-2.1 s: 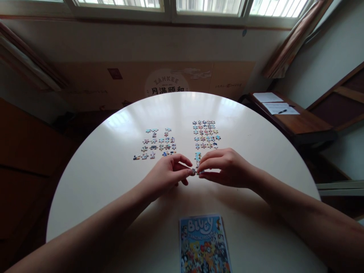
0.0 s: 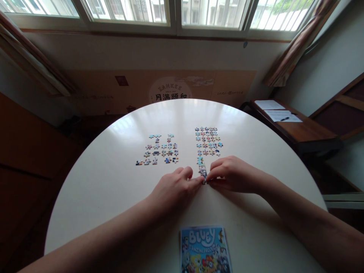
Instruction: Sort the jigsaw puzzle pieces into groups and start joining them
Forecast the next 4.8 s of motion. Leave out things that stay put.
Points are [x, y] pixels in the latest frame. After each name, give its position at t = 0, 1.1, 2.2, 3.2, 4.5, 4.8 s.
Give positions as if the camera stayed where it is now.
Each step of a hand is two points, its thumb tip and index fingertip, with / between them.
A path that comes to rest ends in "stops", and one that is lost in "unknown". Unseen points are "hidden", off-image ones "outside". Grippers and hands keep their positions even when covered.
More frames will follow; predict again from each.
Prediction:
left hand: [192, 187]/[202, 181] [195, 187]/[203, 185] [177, 161]/[173, 167] [132, 138]/[137, 132] [149, 146]/[156, 147] [152, 150]/[163, 151]
right hand: [211, 182]/[207, 185] [214, 180]/[212, 182] [213, 175]/[228, 178] [211, 183]/[227, 183] [212, 186]/[228, 186] [212, 186]/[228, 186]

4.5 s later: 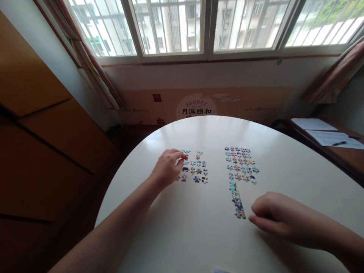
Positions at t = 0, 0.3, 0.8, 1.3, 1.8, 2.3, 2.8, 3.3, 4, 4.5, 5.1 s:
dark multicolored jigsaw piece: [199, 171] [199, 171] [199, 171] [198, 170] [205, 175] [237, 215] [240, 217] [243, 224] [247, 221] [244, 221] [247, 221]
left hand: [182, 159]/[188, 160] [184, 163]/[194, 166] [196, 169]/[198, 169] [195, 170]/[198, 169] [205, 175]/[205, 177] [236, 210]/[239, 207] [238, 212]/[234, 210] [243, 216]/[236, 212] [231, 211]/[240, 212] [233, 216]/[241, 217] [232, 214]/[241, 216]
right hand: [250, 218]/[272, 224] [250, 219]/[273, 224] [247, 216]/[272, 223] [246, 216]/[269, 221] [250, 202]/[273, 213] [249, 224]/[247, 227] [249, 227]/[246, 224] [250, 232]/[248, 232] [254, 226]/[249, 225] [252, 227]/[246, 225] [259, 218]/[255, 217]

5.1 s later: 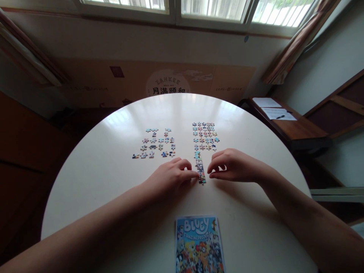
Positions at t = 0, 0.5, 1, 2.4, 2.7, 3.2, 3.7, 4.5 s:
left hand: [192, 178]/[200, 179] [190, 179]/[203, 180] [190, 176]/[202, 174] [184, 172]/[171, 179] [184, 173]/[170, 179] [182, 170]/[168, 176] [180, 169]/[165, 177] [183, 170]/[163, 176]
right hand: [212, 177]/[210, 177] [210, 179]/[212, 179] [209, 174]/[219, 176] [209, 176]/[225, 173] [209, 177]/[224, 174] [212, 170]/[230, 168] [210, 164]/[230, 171] [219, 159]/[237, 173]

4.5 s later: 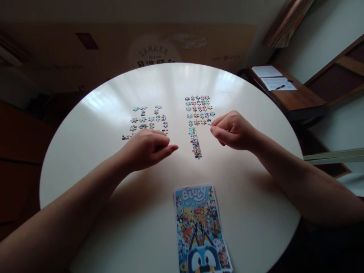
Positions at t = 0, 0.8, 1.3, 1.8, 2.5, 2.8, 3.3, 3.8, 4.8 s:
left hand: [175, 146]/[153, 154] [186, 183]/[167, 178] [181, 194]/[169, 188] [177, 197]/[167, 195] [114, 115]/[108, 124] [113, 114]/[116, 118] [116, 117]/[127, 115] [111, 113]/[120, 110] [116, 114]/[129, 113]
right hand: [212, 131]/[231, 144] [205, 132]/[226, 144] [205, 140]/[226, 147] [201, 144]/[220, 151] stops

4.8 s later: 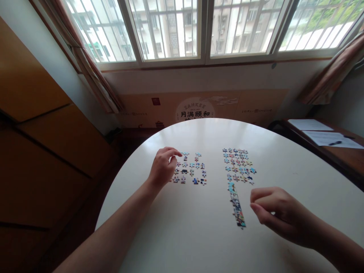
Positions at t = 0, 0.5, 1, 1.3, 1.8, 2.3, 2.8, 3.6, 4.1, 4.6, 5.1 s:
pale purple patterned jigsaw piece: [204, 174] [204, 174] [204, 174] [207, 175] [217, 180] [216, 179] [207, 176] [202, 173] stops
left hand: [173, 157]/[181, 158] [171, 155]/[178, 156] [194, 173]/[198, 172] [205, 185]/[207, 179] [184, 155]/[186, 150] [220, 196]/[218, 180] [209, 181]/[207, 176] [175, 151]/[180, 155] [166, 147]/[167, 159] [165, 146]/[167, 164] [168, 156]/[165, 170]

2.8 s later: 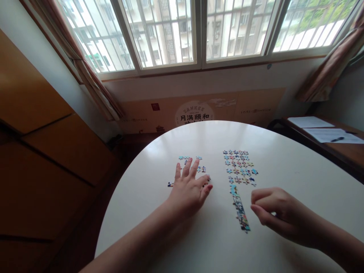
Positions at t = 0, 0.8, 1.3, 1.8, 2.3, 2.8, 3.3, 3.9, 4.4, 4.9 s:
light blue and lilac jigsaw piece: [185, 185] [185, 185] [185, 185] [185, 185] [185, 185] [185, 185] [186, 185] [186, 185] [219, 234] [223, 222]
left hand: [211, 185]/[209, 179] [175, 156]/[181, 160] [166, 152]/[168, 164] [166, 152]/[168, 169] [168, 161]/[167, 175] [183, 185]/[187, 182] [185, 185]/[188, 185] [184, 189]/[188, 189] [213, 241]/[221, 238] [217, 228]/[225, 223]
right hand: [251, 208]/[276, 223] [253, 209]/[278, 225] [253, 211]/[277, 227] [252, 211]/[277, 230] [253, 213]/[276, 226] [255, 211]/[279, 228] [256, 212]/[282, 229] [255, 212]/[281, 228] [255, 211]/[278, 232] [253, 222]/[267, 239]

